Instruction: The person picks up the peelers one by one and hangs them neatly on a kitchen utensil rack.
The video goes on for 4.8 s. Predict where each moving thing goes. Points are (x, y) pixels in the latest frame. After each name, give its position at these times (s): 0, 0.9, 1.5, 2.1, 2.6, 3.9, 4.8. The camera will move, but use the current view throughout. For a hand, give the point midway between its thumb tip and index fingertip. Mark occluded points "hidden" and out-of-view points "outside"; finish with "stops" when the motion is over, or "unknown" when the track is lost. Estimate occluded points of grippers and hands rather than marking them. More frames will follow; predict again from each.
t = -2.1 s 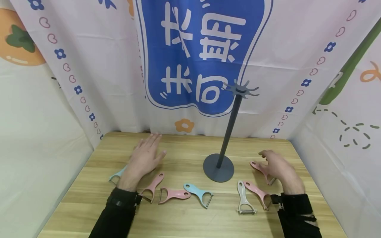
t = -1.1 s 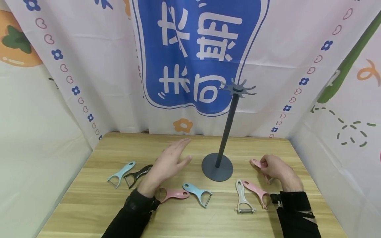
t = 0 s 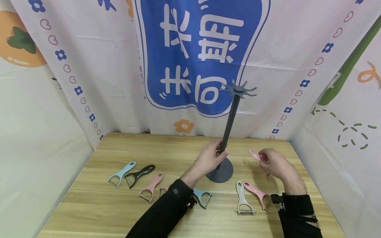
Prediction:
pink peeler: (260, 159) (257, 147) (255, 132) (254, 118) (253, 109) (249, 94) (244, 99)
right hand: (254, 158) (249, 145) (249, 132) (248, 118) (248, 106) (244, 91) (238, 97)

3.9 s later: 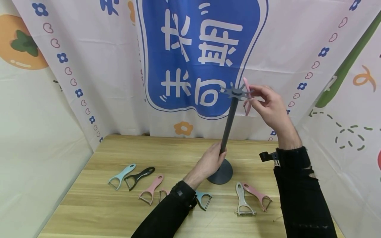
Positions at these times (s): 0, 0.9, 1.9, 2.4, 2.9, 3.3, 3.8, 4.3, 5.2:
pink peeler: (248, 97) (243, 102) (240, 104) stops
right hand: (244, 94) (237, 99) (235, 99) (236, 107) (240, 116) (239, 126) (238, 136) (235, 148) (235, 171)

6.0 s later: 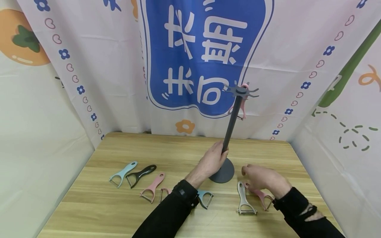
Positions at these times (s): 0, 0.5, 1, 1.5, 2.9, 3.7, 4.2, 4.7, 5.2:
pink peeler: (260, 194) (261, 194) (258, 192) (257, 184) (254, 154) (252, 137) (253, 128) (257, 121) (259, 117)
right hand: (240, 182) (246, 188) (249, 187) (243, 179) (240, 149) (242, 132) (245, 124) (251, 116) (254, 110)

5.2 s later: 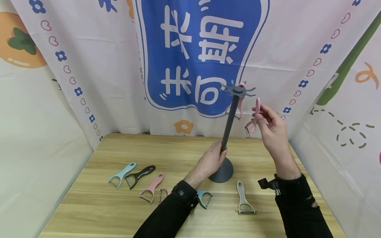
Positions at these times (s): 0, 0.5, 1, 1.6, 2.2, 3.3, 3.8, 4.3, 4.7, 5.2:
pink peeler: (256, 116) (256, 110) (256, 104) (254, 102) (249, 105) stops
right hand: (251, 110) (251, 104) (252, 97) (249, 95) (244, 98) (242, 103) (243, 112) (240, 125) (235, 136) (229, 148)

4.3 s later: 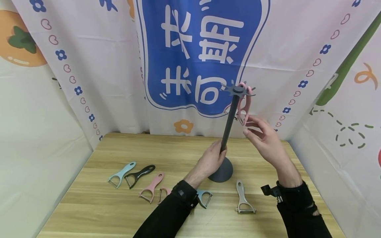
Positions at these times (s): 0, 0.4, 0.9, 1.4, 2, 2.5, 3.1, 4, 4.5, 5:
white peeler: (242, 197) (242, 197) (242, 197) (242, 197) (242, 197) (242, 197) (242, 196) (244, 190) (244, 184) (244, 176)
right hand: (240, 125) (235, 136) (229, 148) (230, 159) (231, 169) (232, 179) (235, 190) (235, 186) (236, 182) (236, 174)

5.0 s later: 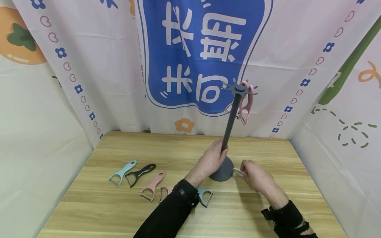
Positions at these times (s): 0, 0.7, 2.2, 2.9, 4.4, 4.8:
white peeler: (245, 175) (245, 163) (258, 140) (264, 131) (271, 110) (270, 105)
right hand: (237, 173) (238, 162) (251, 139) (258, 130) (267, 108) (264, 103)

